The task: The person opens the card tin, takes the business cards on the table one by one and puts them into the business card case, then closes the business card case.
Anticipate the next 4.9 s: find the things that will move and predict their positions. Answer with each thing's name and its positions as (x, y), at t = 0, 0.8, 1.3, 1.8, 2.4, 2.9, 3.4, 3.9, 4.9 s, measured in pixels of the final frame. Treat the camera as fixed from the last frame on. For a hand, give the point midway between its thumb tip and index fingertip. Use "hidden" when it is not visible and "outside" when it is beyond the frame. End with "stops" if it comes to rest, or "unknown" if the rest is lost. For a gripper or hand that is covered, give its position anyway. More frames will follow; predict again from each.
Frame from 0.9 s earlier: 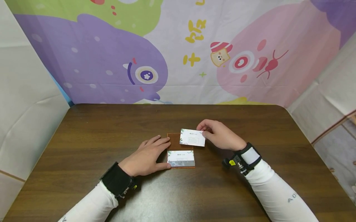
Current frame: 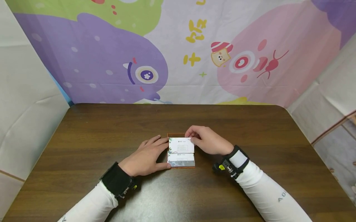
white business card: (181, 145) (181, 151) (181, 154) stops
right hand: (186, 137) (186, 142) (186, 145) (185, 147) (185, 149) (189, 150) (190, 153) (189, 156) unknown

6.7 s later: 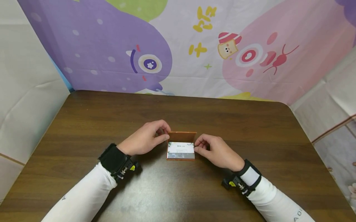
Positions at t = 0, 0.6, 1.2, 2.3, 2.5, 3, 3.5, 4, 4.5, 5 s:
left hand: (169, 134) (169, 138) (169, 141) (170, 148) (171, 148) (171, 149) (170, 150) (171, 149) (172, 145) (169, 141)

